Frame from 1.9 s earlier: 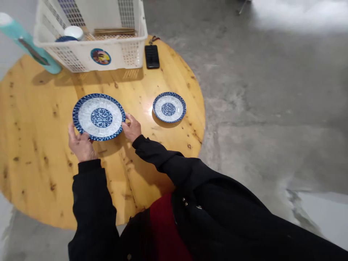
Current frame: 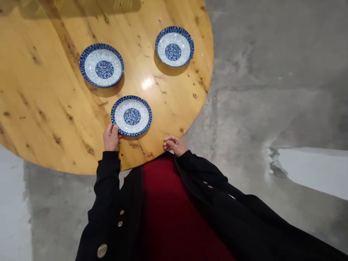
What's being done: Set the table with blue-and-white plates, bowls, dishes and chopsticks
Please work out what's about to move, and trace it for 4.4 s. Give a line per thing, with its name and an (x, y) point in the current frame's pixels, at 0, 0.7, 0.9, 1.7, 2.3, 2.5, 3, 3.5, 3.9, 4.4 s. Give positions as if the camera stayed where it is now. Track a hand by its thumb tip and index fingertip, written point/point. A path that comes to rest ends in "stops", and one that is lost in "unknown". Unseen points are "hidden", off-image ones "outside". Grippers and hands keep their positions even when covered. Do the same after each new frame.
blue-and-white plate: (131, 116) (130, 117) (131, 117) (135, 114) (134, 115) (135, 115) (134, 118) (136, 121) stops
left hand: (119, 124)/(121, 124) (120, 125)/(119, 128) (120, 125)/(119, 127) (120, 127)/(121, 132) (128, 127)/(126, 131) (129, 128)/(127, 131) (127, 130)/(126, 133) (113, 149)/(116, 152) (81, 180)/(86, 178) (50, 206)/(58, 200)
right hand: (166, 142)/(166, 141) (145, 121)/(147, 124) (145, 121)/(147, 124) (185, 112)/(183, 117) (171, 114)/(172, 118) (152, 118)/(154, 120) (149, 120)/(152, 124) (161, 125)/(161, 128) (129, 152)/(133, 149) (95, 174)/(104, 169)

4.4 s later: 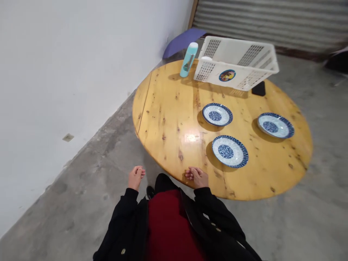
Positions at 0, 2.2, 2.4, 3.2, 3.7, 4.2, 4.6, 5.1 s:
blue-and-white plate: (217, 115) (220, 105) (230, 104) (175, 116) stops
left hand: (144, 166)/(143, 168) (210, 102)/(216, 95) (210, 99)/(217, 91) (171, 107)/(177, 107) (171, 107)/(178, 108) unknown

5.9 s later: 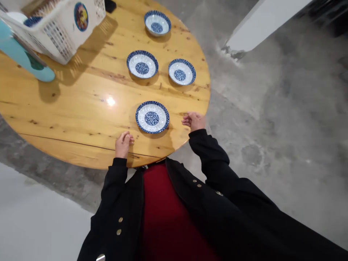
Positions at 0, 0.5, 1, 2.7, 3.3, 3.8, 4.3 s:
blue-and-white plate: (142, 65) (142, 65) (142, 65) (90, 119) (82, 116) (78, 112) (73, 109)
left hand: (130, 134)/(130, 133) (139, 127)/(139, 125) unknown
right hand: (187, 113)/(186, 114) (164, 121)/(167, 124) (162, 121)/(163, 123) (102, 120)/(103, 119) (93, 119)/(95, 119) (88, 118)/(90, 119) unknown

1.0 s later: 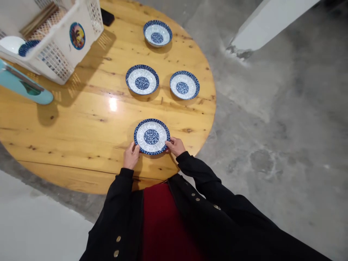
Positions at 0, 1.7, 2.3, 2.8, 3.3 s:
blue-and-white plate: (142, 80) (90, 140) (82, 138) (78, 133) (73, 132)
right hand: (165, 141)/(166, 142) (103, 141)/(104, 141) (93, 141)/(95, 140) (88, 140)/(91, 141) unknown

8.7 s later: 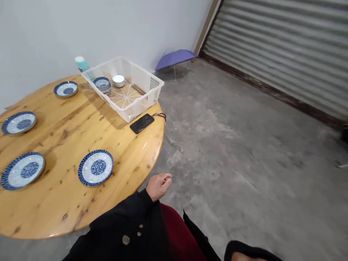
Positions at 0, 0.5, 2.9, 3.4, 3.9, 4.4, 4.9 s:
stack of blue-and-white bowls: (102, 86) (102, 86) hidden (117, 62) (177, 188) (141, 214) (85, 203)
left hand: (169, 180)/(174, 180) (159, 151)/(161, 152) unknown

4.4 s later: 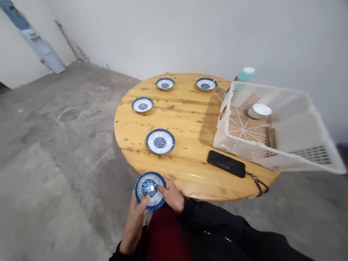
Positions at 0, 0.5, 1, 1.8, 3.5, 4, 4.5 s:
stack of blue-and-white bowls: (151, 191) (145, 142) (163, 112) (173, 100) (173, 95) stops
blue-and-white bowl: hidden hidden hidden hidden (184, 91) (169, 128) (164, 136)
left hand: (149, 193)/(144, 186) (143, 142)/(142, 140) (161, 114)/(162, 117) (172, 102)/(173, 103) (175, 90)/(180, 88) (163, 121)/(168, 122) (160, 127)/(163, 128)
right hand: (158, 187)/(152, 182) (151, 144)/(149, 139) (167, 120)/(168, 120) (175, 108)/(177, 106) unknown

